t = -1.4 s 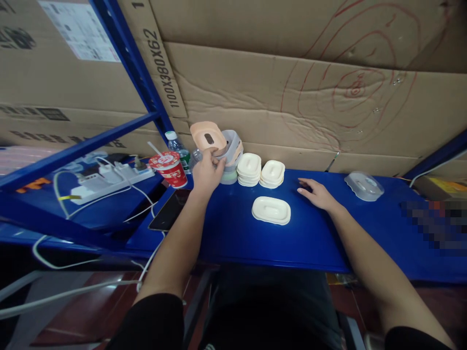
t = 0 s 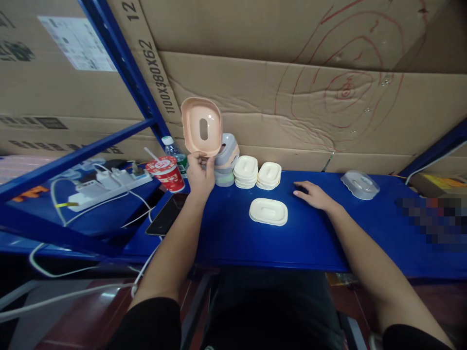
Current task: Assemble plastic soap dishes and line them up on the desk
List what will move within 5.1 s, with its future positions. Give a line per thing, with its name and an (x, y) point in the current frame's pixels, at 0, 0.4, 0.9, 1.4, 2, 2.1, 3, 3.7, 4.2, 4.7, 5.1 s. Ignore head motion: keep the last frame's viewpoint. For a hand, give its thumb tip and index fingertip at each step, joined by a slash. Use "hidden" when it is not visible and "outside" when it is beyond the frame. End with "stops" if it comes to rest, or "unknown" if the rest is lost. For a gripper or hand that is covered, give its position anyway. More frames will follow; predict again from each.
pink slotted soap tray: (202, 127) (248, 145) (280, 190) (268, 207) stops
clear soap dish lid: hidden (201, 165) (201, 165) (201, 165) hidden hidden (199, 161) (199, 160) (197, 152) (186, 134) (268, 173)
left hand: (212, 159)/(203, 156) (238, 175)/(233, 175) (260, 183)/(266, 193) (258, 198)/(254, 201) (222, 164)/(222, 166) (206, 159)/(202, 153) (208, 168)/(201, 152) (213, 167)/(195, 148) (213, 163)/(190, 143) (203, 155)/(180, 132) (252, 182)/(248, 164)
right hand: (294, 192)/(291, 184) (297, 186)/(300, 168) (285, 207)/(293, 166) (270, 226)/(281, 207) (272, 222)/(278, 202) (272, 222)/(277, 200) (274, 220)/(276, 195) (274, 220)/(276, 195) (275, 220)/(274, 194) (275, 217)/(278, 190) (298, 185)/(279, 182)

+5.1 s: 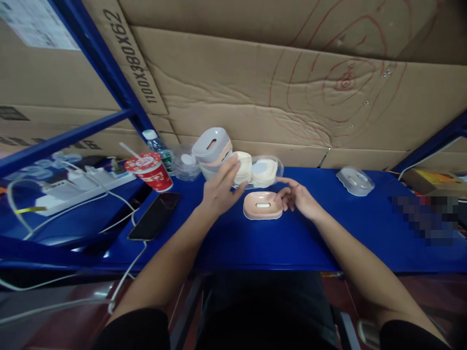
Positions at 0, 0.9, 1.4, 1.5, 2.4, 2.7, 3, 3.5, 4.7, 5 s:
pink slotted soap tray: (263, 205) (262, 203) (261, 203) (262, 203) (263, 202) (284, 196) (326, 177) (335, 177) stops
clear soap dish lid: (260, 171) (263, 200) (262, 199) (263, 199) (264, 199) (285, 193) (327, 175) (336, 175) stops
cream soap dish base: (263, 169) (263, 169) (263, 169) (263, 169) (263, 169) (263, 169) (263, 169) (263, 169) (265, 168) (279, 170)
left hand: (243, 181)/(239, 161) (254, 213)/(258, 187) (253, 217)/(258, 190) (253, 216)/(258, 190) (253, 216)/(254, 188) (250, 213)/(250, 187) (250, 213)/(251, 191) (249, 213)/(251, 191) (252, 204)/(253, 188) (251, 200)/(253, 186)
right hand: (293, 184)/(272, 179) (276, 212)/(266, 187) (276, 215)/(266, 190) (276, 216)/(267, 190) (274, 215)/(264, 196) (295, 208)/(287, 189) (324, 182)/(328, 172) (303, 181)/(302, 170) (269, 183)/(265, 177) (274, 186)/(274, 180)

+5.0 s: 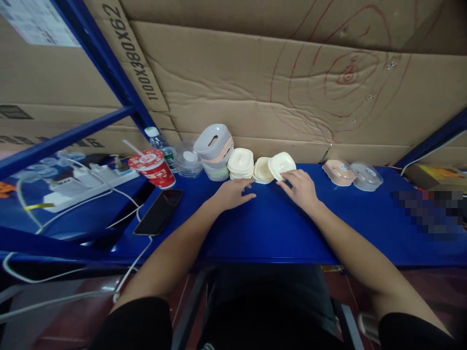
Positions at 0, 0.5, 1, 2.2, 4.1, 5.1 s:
cream soap dish base: (282, 166) (271, 195) (263, 204) hidden hidden hidden
gray slotted soap tray: (212, 140) (212, 140) (212, 141) (264, 202) (263, 201) (267, 201)
clear soap dish lid: (188, 159) (188, 159) (188, 159) (188, 159) (176, 140) (268, 195)
left hand: (254, 196)/(255, 182) (213, 157)/(193, 142) (217, 157)/(203, 145) (254, 220)/(262, 192) (175, 148)/(153, 134) (265, 217)/(266, 181)
right hand: (277, 182)/(277, 177) (262, 210)/(265, 201) (268, 211)/(263, 193) (275, 196)/(272, 191) (272, 199)/(269, 190) (277, 186)/(268, 182)

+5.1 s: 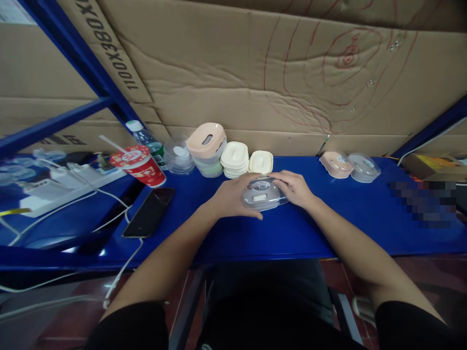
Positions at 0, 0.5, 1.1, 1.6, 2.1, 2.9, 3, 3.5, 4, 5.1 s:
gray slotted soap tray: (263, 197) (260, 197) (261, 196) (263, 197) (319, 169) (320, 164) stops
clear soap dish lid: (263, 191) (260, 193) (262, 192) (264, 193) (320, 166) (321, 161) stops
cream soap dish base: (260, 162) (260, 162) (260, 162) (260, 162) (260, 162) (260, 162) (260, 162) (264, 168) (266, 175) (250, 202)
left hand: (261, 214)/(262, 176) (257, 212)/(257, 184) (259, 210)/(261, 184) (260, 214)/(264, 182) (256, 208)/(255, 185) (252, 196)/(252, 175) (253, 195)/(252, 174) (253, 198)/(254, 178) (261, 204)/(257, 168) (240, 177)/(236, 164)
right hand: (274, 181)/(264, 177) (274, 180)/(269, 167) (272, 191)/(262, 178) (267, 201)/(258, 188) (318, 166)/(320, 157) (286, 177)/(285, 167) (279, 180)/(277, 166) (273, 184)/(270, 180) (268, 188)/(273, 190) (272, 197)/(264, 183)

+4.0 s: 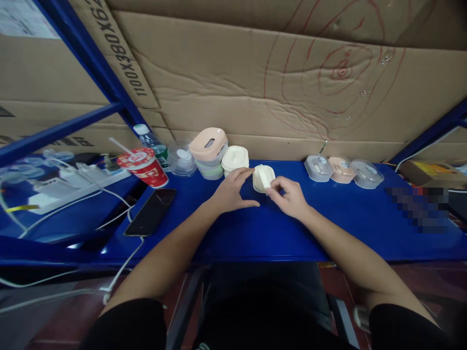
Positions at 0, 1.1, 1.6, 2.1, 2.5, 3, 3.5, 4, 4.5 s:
cream soap dish base: (264, 178) (248, 204) (248, 204) (248, 204) (248, 204) hidden hidden hidden hidden
pink slotted soap tray: (209, 143) (209, 143) (206, 141) (254, 178) (250, 185) (252, 200) stops
left hand: (259, 206)/(256, 171) (239, 179)/(236, 167) (209, 157)/(201, 150) (241, 196)/(239, 183) (236, 201)/(234, 188) (240, 214)/(249, 201) (237, 213)/(247, 191) stops
right hand: (266, 190)/(270, 192) (271, 200)/(263, 186) (269, 201)/(263, 191) (271, 186)/(268, 166) (266, 198)/(261, 173) (266, 210)/(264, 194) (264, 206)/(263, 193) (264, 197)/(262, 194) (264, 195)/(262, 197)

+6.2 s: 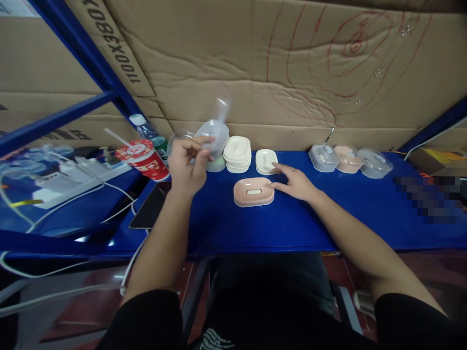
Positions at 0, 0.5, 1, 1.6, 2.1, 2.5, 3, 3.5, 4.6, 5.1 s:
pink slotted soap tray: (254, 192) (254, 192) (254, 192) (254, 191) (271, 188) (300, 172) (299, 159) (304, 159) stops
clear soap dish lid: (215, 128) (264, 178) (254, 187) (253, 187) (271, 186) (300, 169) (300, 157) (304, 157) stops
cream soap dish base: (266, 161) (266, 161) (266, 161) (266, 161) (266, 161) (266, 161) (266, 161) (267, 171) (266, 194) (266, 194)
gray slotted soap tray: (212, 134) (212, 134) (212, 134) (212, 134) (212, 134) (212, 134) (212, 134) (210, 137) (263, 159) (270, 180)
left hand: (207, 148)/(200, 149) (246, 160)/(241, 166) (247, 176)/(241, 179) (244, 180)/(235, 189) (256, 183)/(252, 184) (256, 194)/(251, 183) (250, 185)/(247, 174) (229, 160)/(220, 147) (247, 176)/(248, 168) (250, 184)/(253, 180)
right hand: (270, 186)/(269, 163) (270, 188)/(285, 146) (267, 203)/(263, 170) (266, 202)/(258, 174) (280, 207)/(267, 180) (303, 177)/(302, 163) (296, 169)/(293, 155) (268, 191)/(262, 172) (287, 165)/(286, 144) (286, 174)/(277, 170)

